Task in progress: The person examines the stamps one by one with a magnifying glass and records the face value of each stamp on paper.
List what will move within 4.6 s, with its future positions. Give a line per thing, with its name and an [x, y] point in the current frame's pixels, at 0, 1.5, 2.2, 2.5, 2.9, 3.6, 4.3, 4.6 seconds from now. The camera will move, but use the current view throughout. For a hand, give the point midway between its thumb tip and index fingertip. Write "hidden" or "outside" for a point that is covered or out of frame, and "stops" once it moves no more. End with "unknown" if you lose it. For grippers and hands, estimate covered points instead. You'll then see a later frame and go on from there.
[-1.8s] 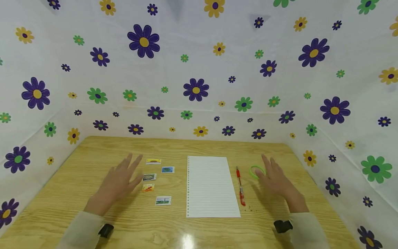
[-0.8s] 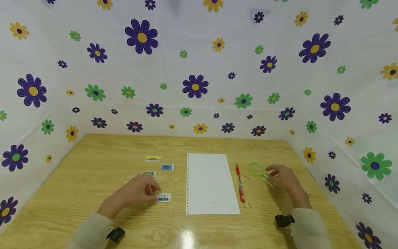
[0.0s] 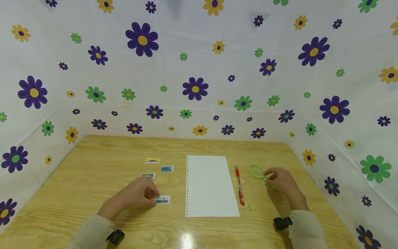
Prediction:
green magnifying glass: [261, 175] [260, 176] [247, 173] [235, 173] [227, 174] [209, 177] [195, 183] [190, 184]
right hand: [265, 176] [267, 179] [254, 176] [245, 176] [238, 176] [220, 177] [207, 182] [202, 183]

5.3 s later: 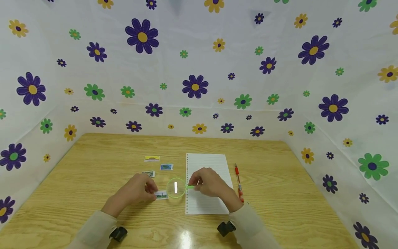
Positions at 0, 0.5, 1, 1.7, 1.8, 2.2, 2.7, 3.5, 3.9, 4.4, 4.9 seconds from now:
green magnifying glass: [181, 187] [177, 191] [174, 194] [173, 195] [173, 195] [173, 195] [172, 195] [206, 179] [226, 173] [246, 169] [253, 170]
right hand: [194, 185] [191, 188] [188, 190] [188, 191] [188, 191] [188, 192] [188, 191] [218, 180] [237, 176] [254, 173] [261, 173]

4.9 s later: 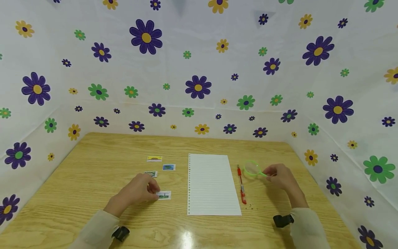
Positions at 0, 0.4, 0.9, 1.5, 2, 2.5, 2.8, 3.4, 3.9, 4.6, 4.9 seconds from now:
green magnifying glass: [256, 172] [256, 173] [259, 173] [261, 175] [261, 175] stops
left hand: [162, 194] [162, 193] [162, 194] [162, 193] [162, 194] [162, 194] [162, 194] [162, 194] [171, 183] [190, 184] [191, 186]
right hand: [264, 175] [265, 175] [267, 176] [269, 178] [269, 178] [270, 179] [269, 179] [268, 172] [260, 168] [246, 172] [246, 171]

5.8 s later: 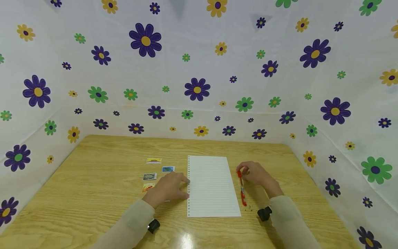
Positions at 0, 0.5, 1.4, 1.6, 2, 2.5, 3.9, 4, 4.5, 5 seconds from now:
red pen: [241, 187] [240, 187] [232, 176] [231, 169] [229, 153] [229, 149] [219, 157] [218, 157] [212, 156] [211, 156]
right hand: [240, 173] [239, 174] [237, 170] [234, 167] [229, 162] [224, 160] [208, 162] [206, 162] [200, 161] [200, 162]

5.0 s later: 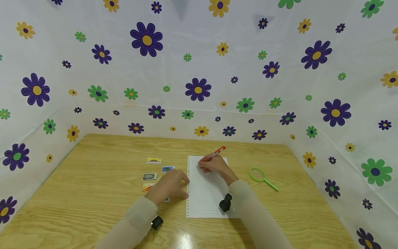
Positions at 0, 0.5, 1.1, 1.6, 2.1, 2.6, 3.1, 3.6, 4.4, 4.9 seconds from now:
red pen: [211, 156] [211, 156] [211, 156] [211, 156] [212, 156] [213, 156] [212, 156] [212, 157] [216, 155] [221, 158]
right hand: [200, 162] [200, 162] [200, 163] [200, 163] [201, 162] [202, 163] [201, 162] [201, 163] [203, 160] [211, 161]

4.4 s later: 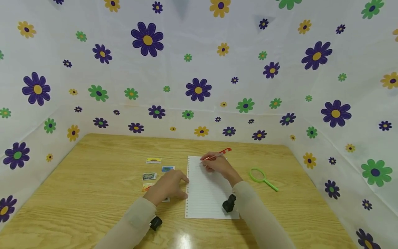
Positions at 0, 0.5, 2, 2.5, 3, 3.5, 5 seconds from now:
red pen: [216, 156] [221, 158] [245, 185] [245, 188] [245, 188] [246, 189] [247, 193]
right hand: [203, 160] [211, 161] [241, 170] [242, 172] [242, 173] [242, 174] [242, 178]

